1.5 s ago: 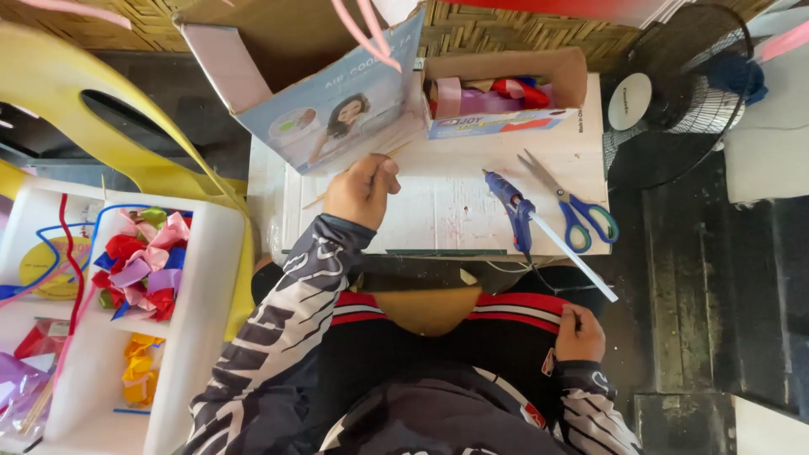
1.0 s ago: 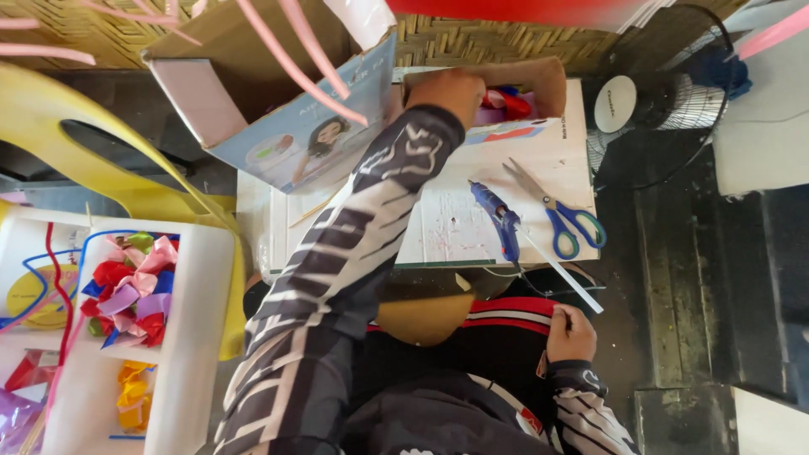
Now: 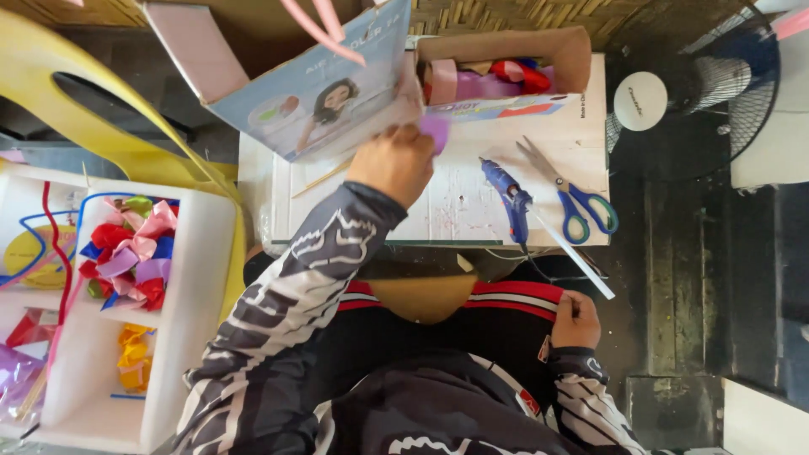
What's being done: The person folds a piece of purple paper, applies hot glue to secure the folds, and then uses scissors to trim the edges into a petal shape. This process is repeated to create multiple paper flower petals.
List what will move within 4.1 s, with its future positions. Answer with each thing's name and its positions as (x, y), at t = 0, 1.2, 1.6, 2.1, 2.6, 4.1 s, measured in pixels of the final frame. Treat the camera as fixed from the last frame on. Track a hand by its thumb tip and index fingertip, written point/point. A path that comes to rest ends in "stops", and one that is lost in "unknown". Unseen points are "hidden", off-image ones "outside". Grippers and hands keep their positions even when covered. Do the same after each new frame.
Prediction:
purple ribbon piece: (434, 130) (417, 205) (414, 210) stops
blue hot glue gun: (511, 193) (511, 193) (511, 193) (501, 184) (440, 197) (442, 194)
left hand: (427, 157)/(423, 154) (431, 223)/(424, 216) (424, 236)/(417, 221) (419, 242)/(412, 215) (417, 243)/(410, 221) (416, 244)/(406, 207)
right hand: (567, 297)/(566, 292) (611, 297)/(614, 302) (575, 231)/(576, 235) (484, 206)/(509, 180) (426, 196)/(448, 205) (421, 194)/(454, 198)

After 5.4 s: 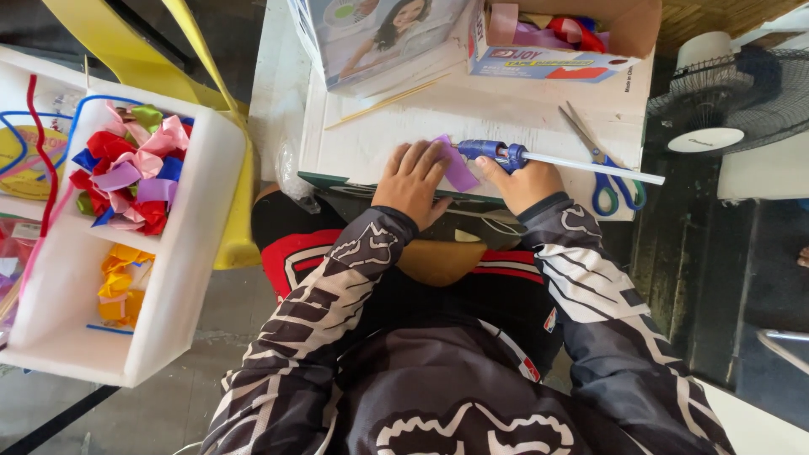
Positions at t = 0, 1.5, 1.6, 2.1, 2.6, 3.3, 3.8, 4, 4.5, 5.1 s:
purple ribbon piece: (454, 166) (455, 163) (455, 164) (454, 164) (454, 163) (451, 161) (452, 143) (457, 139) (472, 144) (454, 185)
blue hot glue gun: (498, 153) (513, 172) (514, 174) (519, 182) (525, 187) (567, 146) stops
left hand: (449, 200)/(447, 159) (447, 201)/(447, 162) (447, 200)/(446, 163) (447, 200)/(447, 162) (440, 201)/(447, 162) (438, 164)/(420, 143) (443, 138)/(436, 136) (449, 135)/(442, 140) (463, 134)/(460, 146) (462, 170)/(464, 160)
right hand: (476, 151)/(506, 157) (493, 182)/(522, 181) (493, 182)/(522, 183) (500, 187)/(529, 185) (503, 191)/(530, 189) (547, 154)/(565, 165) (540, 168)/(564, 152) (541, 174)/(569, 152) (520, 203)/(526, 186) (516, 171)/(514, 153)

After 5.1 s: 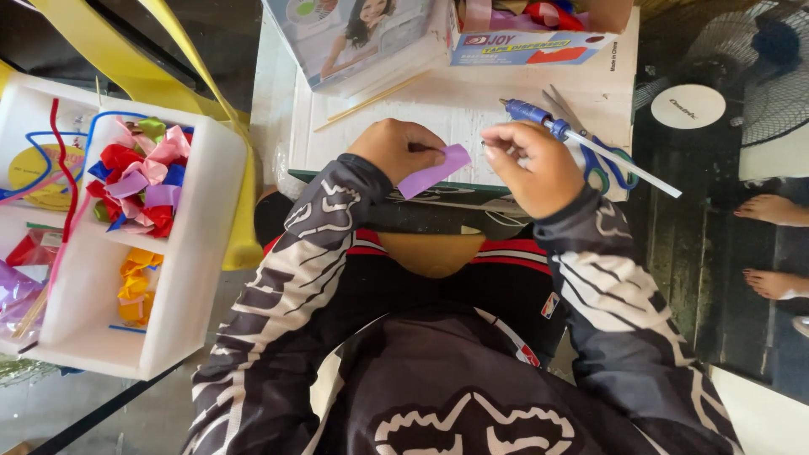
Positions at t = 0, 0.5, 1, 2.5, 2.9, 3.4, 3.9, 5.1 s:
purple ribbon piece: (434, 172) (437, 168) (445, 160) (440, 166) (444, 165) (444, 163) (446, 160) (431, 215)
left hand: (439, 156)/(442, 147) (447, 157)/(446, 145) (432, 155)/(441, 153) (437, 157)/(450, 161) (438, 152)/(453, 160) (438, 150)/(452, 157) (444, 146)/(452, 151) (456, 197)/(450, 191)
right hand: (488, 152)/(485, 135) (465, 156)/(462, 148) (467, 154)/(467, 146) (471, 171)/(459, 171) (479, 169)/(465, 165) (479, 167)/(466, 163) (504, 158)/(497, 141) (466, 188)/(465, 191)

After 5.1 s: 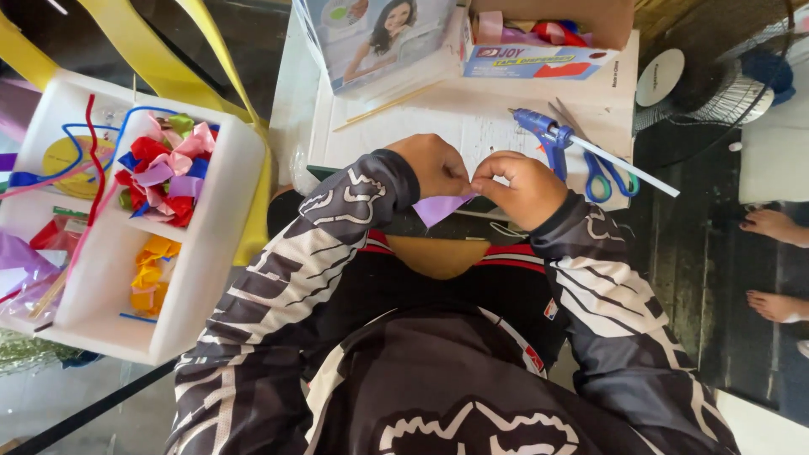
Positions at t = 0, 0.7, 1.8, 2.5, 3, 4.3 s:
purple ribbon piece: (441, 206) (472, 207) (482, 189) stops
left hand: (466, 188)/(461, 184) (478, 187)/(478, 187) (481, 177)/(473, 164) (488, 207)/(482, 176) (494, 205)/(483, 172) (496, 214)/(474, 170)
right hand: (476, 182)/(475, 185) (486, 187)/(488, 185) (498, 216)/(494, 218) (504, 209)/(518, 209) (504, 213)/(510, 215) (492, 224)/(499, 223)

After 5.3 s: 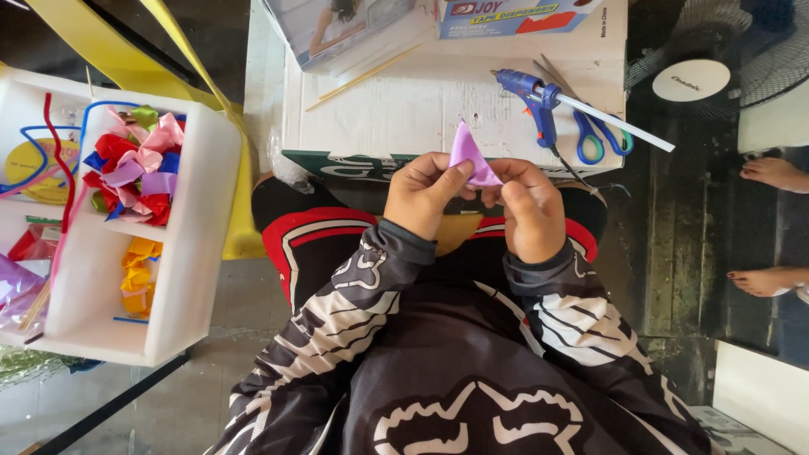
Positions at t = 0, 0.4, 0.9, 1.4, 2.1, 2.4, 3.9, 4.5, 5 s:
purple ribbon piece: (473, 158) (471, 155) (480, 152) (475, 152) (486, 154) (492, 160) (484, 171) (484, 180) (480, 171)
left hand: (468, 165)/(470, 166) (483, 172)/(475, 175) (488, 168)/(478, 161) (479, 166)/(472, 160) (484, 171)/(477, 164) (482, 174)/(478, 165) (484, 162)/(483, 161) (484, 160)/(489, 167) (476, 155)/(481, 158)
right hand: (508, 182)/(492, 170) (487, 185)/(492, 191) (491, 179)/(493, 193) (500, 182)/(505, 166) (485, 174)/(495, 177) (483, 170)/(490, 168) (505, 137)/(504, 132) (505, 167)/(499, 175) (551, 174)/(519, 168)

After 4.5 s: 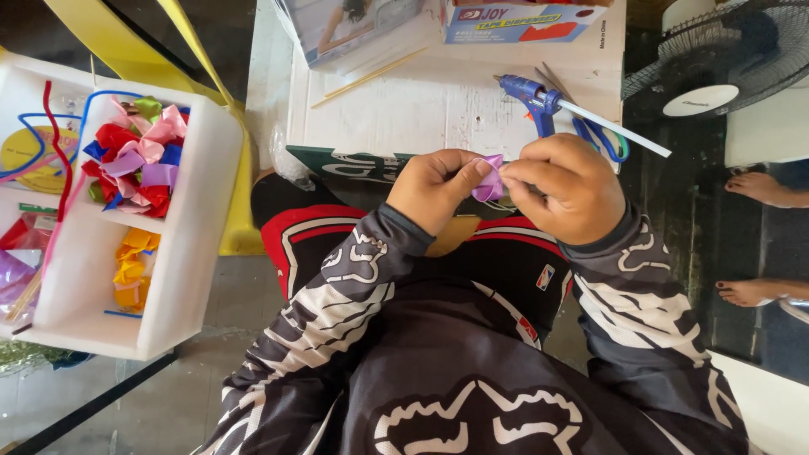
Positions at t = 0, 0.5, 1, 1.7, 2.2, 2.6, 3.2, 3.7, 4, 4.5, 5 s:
purple ribbon piece: (489, 178) (485, 170) (493, 178) (482, 184) (485, 183) (486, 187) (490, 197) (486, 203) (479, 187) (438, 178) (439, 177)
left hand: (490, 159)/(493, 167) (482, 153)/(486, 157) (495, 172)/(492, 160) (476, 160)/(482, 172) (475, 156)/(480, 162) (479, 167)/(490, 168) (492, 182)/(496, 184) (489, 184)/(492, 187) (497, 198)/(495, 186) (452, 175)/(451, 181) (452, 175)/(448, 179)
right hand: (511, 166)/(505, 173) (555, 173)/(524, 167) (505, 168)/(500, 180) (489, 181)/(492, 191) (495, 185)/(501, 193) (501, 186)/(506, 207) (499, 191)/(508, 213) (493, 201)/(504, 223) (491, 194)/(499, 214) (541, 189)/(536, 184) (584, 147)/(602, 121)

